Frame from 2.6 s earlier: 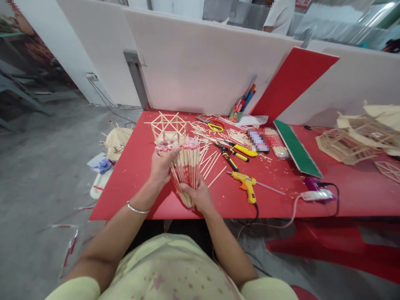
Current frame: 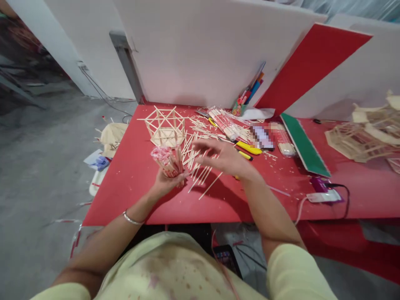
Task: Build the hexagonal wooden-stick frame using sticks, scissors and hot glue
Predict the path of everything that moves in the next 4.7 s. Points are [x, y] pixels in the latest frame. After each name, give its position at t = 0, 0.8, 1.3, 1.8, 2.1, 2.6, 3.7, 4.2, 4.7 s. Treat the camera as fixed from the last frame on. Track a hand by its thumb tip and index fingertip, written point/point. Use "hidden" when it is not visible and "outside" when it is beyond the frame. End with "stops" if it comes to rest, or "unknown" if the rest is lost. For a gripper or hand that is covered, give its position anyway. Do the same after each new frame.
bundle of red-wrapped wooden sticks: [169, 162] [151, 163] [146, 177] stops
clear and red plastic wrapper: hidden [174, 178] [178, 173] [176, 165] [176, 167] [169, 175] [87, 271] hidden hidden
left hand: [190, 174]/[183, 170] [158, 175]/[152, 167] [178, 178]/[175, 186] [175, 174]/[172, 180] [178, 174]/[175, 180] [166, 181]/[161, 191] [78, 275]/[75, 269] [100, 199]/[87, 209] [141, 165]/[141, 164]
right hand: [195, 156]/[191, 142] [185, 155]/[189, 161] [188, 156]/[191, 158] [173, 171]/[178, 175] [187, 161]/[185, 160] [227, 142]/[220, 147] [228, 136]/[222, 145] [208, 146]/[215, 137] [195, 155]/[196, 145]

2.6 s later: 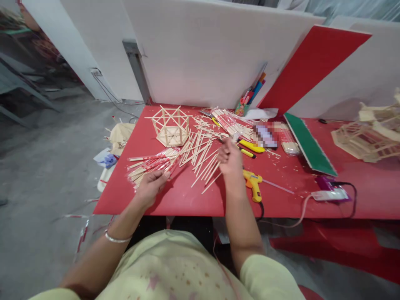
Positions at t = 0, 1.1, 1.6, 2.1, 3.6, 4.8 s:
clear and red plastic wrapper: [173, 167] [96, 256] hidden hidden hidden hidden
left hand: [171, 173]/[165, 183] [88, 259]/[85, 253] [110, 189]/[97, 198] [147, 160]/[147, 160] [111, 211]/[114, 210] [185, 165]/[183, 173]
right hand: [228, 136]/[222, 142] [229, 133]/[224, 141] [211, 142]/[217, 135] [198, 151]/[199, 142] [213, 142]/[220, 140] [190, 153]/[188, 160]

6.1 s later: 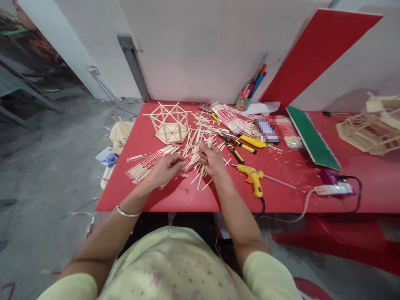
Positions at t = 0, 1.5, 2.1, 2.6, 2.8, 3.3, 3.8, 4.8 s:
pile of bare wooden sticks: [199, 148] [199, 148] [199, 148] [199, 148] [197, 152] [195, 149] [195, 140] [195, 139]
bunch of clear and red plastic wrappers: [178, 172] [151, 185] [159, 177] [164, 172] [166, 170] hidden hidden hidden
left hand: [185, 164]/[182, 169] [160, 160]/[152, 171] [158, 159]/[154, 160] [152, 155]/[152, 156] [165, 158]/[162, 161] [197, 162]/[184, 154] [198, 149]/[192, 150] [196, 156]/[188, 150]
right hand: [200, 141]/[201, 146] [257, 130]/[247, 137] [220, 127]/[217, 128] [198, 188]/[207, 177] [194, 174]/[198, 166] [206, 159]/[213, 154] [198, 147]/[197, 150] [201, 146]/[198, 147]

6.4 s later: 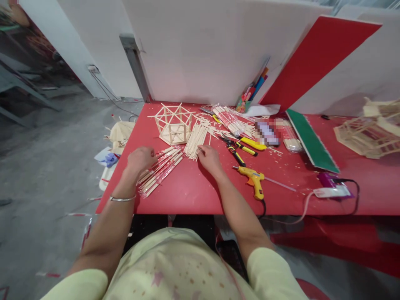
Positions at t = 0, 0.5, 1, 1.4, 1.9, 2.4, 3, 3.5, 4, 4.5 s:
small handful of bare wooden sticks: hidden hidden hidden hidden [212, 149] [206, 167] [204, 166] [204, 171] [225, 152] [205, 165]
bunch of clear and red plastic wrappers: hidden [178, 179] [192, 185] [190, 182] [169, 196] [169, 191] [170, 186] [178, 186] [166, 191] [172, 186]
left hand: [154, 159]/[154, 158] [181, 155]/[180, 151] [197, 162]/[194, 169] [195, 152]/[196, 156] [184, 171]/[178, 179] [154, 159]/[155, 156] [189, 162]/[184, 166] [196, 160]/[189, 168] [178, 169]/[167, 180] [156, 159]/[155, 159]
right hand: [199, 150]/[195, 147] [201, 147]/[201, 141] [196, 146]/[194, 151] [200, 142]/[191, 145] [231, 130]/[224, 137] [208, 135]/[206, 142] [197, 142]/[198, 144] [196, 144]/[198, 150] [238, 127]/[234, 137] [211, 132]/[208, 142]

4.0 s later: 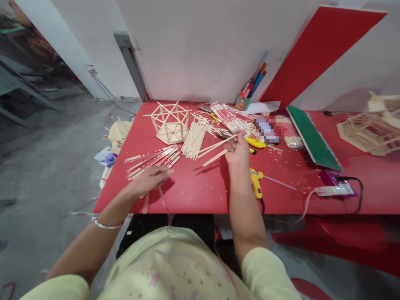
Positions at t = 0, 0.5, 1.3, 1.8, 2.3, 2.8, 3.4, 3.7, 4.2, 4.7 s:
small handful of bare wooden sticks: [221, 150] [201, 164] [199, 164] [203, 162] [206, 155] [201, 164] [205, 162] [206, 161] [210, 152] [202, 166]
bunch of clear and red plastic wrappers: [159, 190] [166, 186] [176, 179] [189, 179] [119, 180] [124, 184] [180, 181] [180, 186] [116, 177] hidden
left hand: [172, 168]/[161, 179] [152, 158]/[150, 158] [186, 157]/[182, 160] [194, 156]/[193, 155] [142, 158]/[141, 159] [152, 160]/[150, 160] [189, 154]/[183, 161] [198, 160]/[193, 161] [142, 154]/[133, 160] unknown
right hand: [234, 123]/[229, 134] [206, 130]/[203, 140] [186, 144]/[192, 148] [194, 138]/[193, 145] [221, 128]/[217, 138] [202, 133]/[200, 141] unknown

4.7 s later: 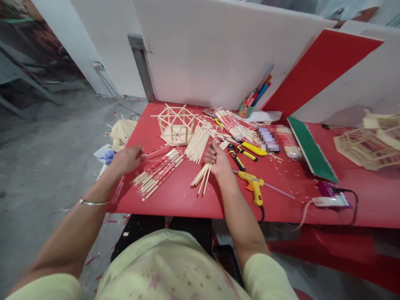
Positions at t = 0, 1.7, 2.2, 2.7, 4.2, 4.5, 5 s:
small handful of bare wooden sticks: [207, 170] [209, 158] [205, 167] [206, 167] [213, 157] [209, 160] [206, 168]
bunch of clear and red plastic wrappers: hidden hidden [129, 186] [174, 185] [132, 167] [129, 184] [135, 181]
right hand: [212, 135]/[210, 144] [220, 133]/[215, 145] [210, 137]/[208, 147] [200, 144]/[203, 150] [229, 133]/[226, 141] [217, 136]/[214, 143] [211, 136]/[208, 145]

